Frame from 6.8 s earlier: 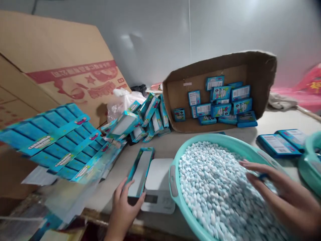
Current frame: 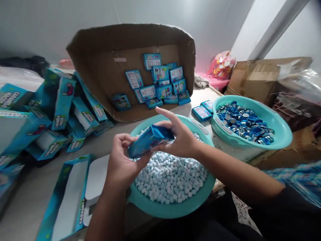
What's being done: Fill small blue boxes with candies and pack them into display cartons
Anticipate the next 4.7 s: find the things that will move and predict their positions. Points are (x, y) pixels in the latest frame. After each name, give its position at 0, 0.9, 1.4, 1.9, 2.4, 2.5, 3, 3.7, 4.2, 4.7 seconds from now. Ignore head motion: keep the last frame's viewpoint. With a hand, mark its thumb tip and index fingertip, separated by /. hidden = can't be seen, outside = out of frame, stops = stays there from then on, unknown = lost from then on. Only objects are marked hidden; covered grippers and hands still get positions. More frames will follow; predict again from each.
small blue candy box with round opening: (149, 141) (139, 135) (153, 159) (131, 152) (139, 154) (143, 155) (133, 149) (131, 139) (138, 141) (147, 144)
handful of white and blue candies: hidden hidden hidden hidden hidden hidden hidden hidden (166, 136) (158, 117)
left hand: (151, 152)/(133, 136) (132, 147)/(126, 131) (162, 168)/(150, 134) (132, 150)/(121, 142) (130, 156)/(126, 124) (132, 151)/(129, 126) (144, 152)/(130, 134) (141, 144)/(125, 128) (144, 147)/(136, 132) (151, 150)/(147, 134)
right hand: (153, 152)/(154, 110) (154, 142)/(146, 125) (149, 137)/(153, 143) (161, 136)/(159, 134) (153, 133)/(151, 146) (152, 134)/(150, 147) unknown

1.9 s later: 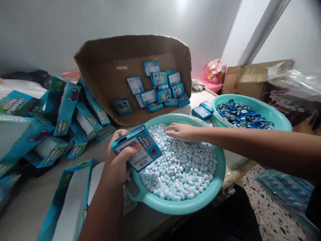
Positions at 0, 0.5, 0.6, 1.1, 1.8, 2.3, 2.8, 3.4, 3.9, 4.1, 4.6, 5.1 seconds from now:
small blue candy box with round opening: (137, 148) (146, 150) (150, 151) (141, 143) (138, 134) (145, 136) (153, 140) (153, 144) (151, 145) stops
handful of white and blue candies: hidden hidden hidden hidden hidden (171, 130) (164, 110) (154, 117) (154, 121) (154, 123) (151, 127) (146, 132)
left hand: (139, 145)/(128, 138) (137, 150)/(131, 122) (139, 146)/(134, 124) (152, 145)/(137, 129) (148, 139)/(131, 124) (151, 142)/(142, 128) (158, 145)/(153, 130) (159, 146)/(154, 131) stops
right hand: (165, 134)/(163, 133) (157, 132)/(155, 144) (156, 132)/(155, 145) unknown

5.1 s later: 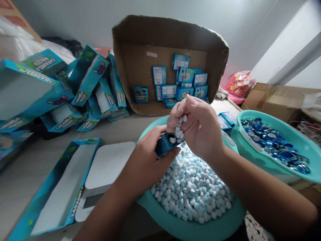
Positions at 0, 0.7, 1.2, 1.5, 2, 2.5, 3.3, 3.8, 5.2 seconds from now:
small blue candy box with round opening: (168, 144) (168, 138) (163, 138) (162, 139) (159, 139) (159, 138) (160, 133) (160, 133) (165, 140)
left hand: (176, 147)/(176, 130) (173, 143)/(170, 125) (173, 142)/(166, 124) (173, 140)/(166, 125) (169, 139)/(166, 128) (171, 137)/(165, 125) (168, 133)/(156, 119) (168, 134)/(157, 120) (173, 143)/(171, 129)
right hand: (185, 92)/(180, 117) (183, 101)/(175, 119) (175, 124)/(182, 136) (170, 127)/(176, 139) (166, 128)/(159, 129) (162, 133)/(154, 130) (169, 155)/(171, 138) (172, 157)/(171, 142) (155, 100)/(161, 101)

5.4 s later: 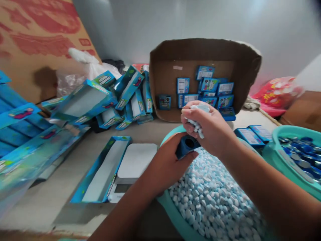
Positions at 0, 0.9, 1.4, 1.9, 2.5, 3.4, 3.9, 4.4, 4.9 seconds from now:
small blue candy box with round opening: (187, 146) (186, 145) (186, 145) (184, 145) (185, 147) (182, 145) (181, 143) (179, 137) (132, 153)
handful of white and blue candies: (198, 119) (198, 118) (197, 120) (197, 126) (197, 131) (198, 131) (206, 120) hidden hidden
left hand: (195, 152)/(194, 136) (195, 149)/(192, 135) (195, 149)/(193, 135) (195, 150)/(192, 135) (194, 150)/(194, 137) (193, 149)/(191, 136) (191, 147)/(186, 133) (185, 138)/(175, 124) (133, 155)/(126, 131)
right hand: (182, 110)/(187, 111) (185, 109)/(188, 111) (185, 111)/(190, 111) (186, 113)/(192, 113) (194, 99)/(196, 123) (192, 99)/(186, 128) (205, 87)/(203, 119) (207, 87)/(197, 116) (174, 124)/(178, 137)

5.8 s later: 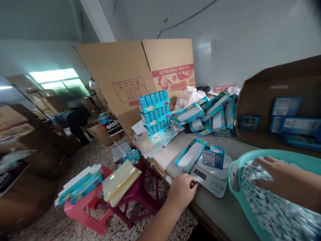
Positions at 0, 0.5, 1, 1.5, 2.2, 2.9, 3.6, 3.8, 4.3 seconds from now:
left hand: (197, 184)/(197, 185) (195, 180)/(195, 184) (191, 177)/(189, 173) (186, 174)/(187, 174) (246, 140)/(241, 137) unknown
right hand: (249, 174)/(253, 169) (261, 188)/(260, 181) (260, 187)/(259, 180) (262, 189)/(258, 180) (273, 171)/(277, 171) (268, 172)/(269, 172) (275, 169)/(278, 173) (277, 169)/(283, 174) (270, 168)/(276, 176)

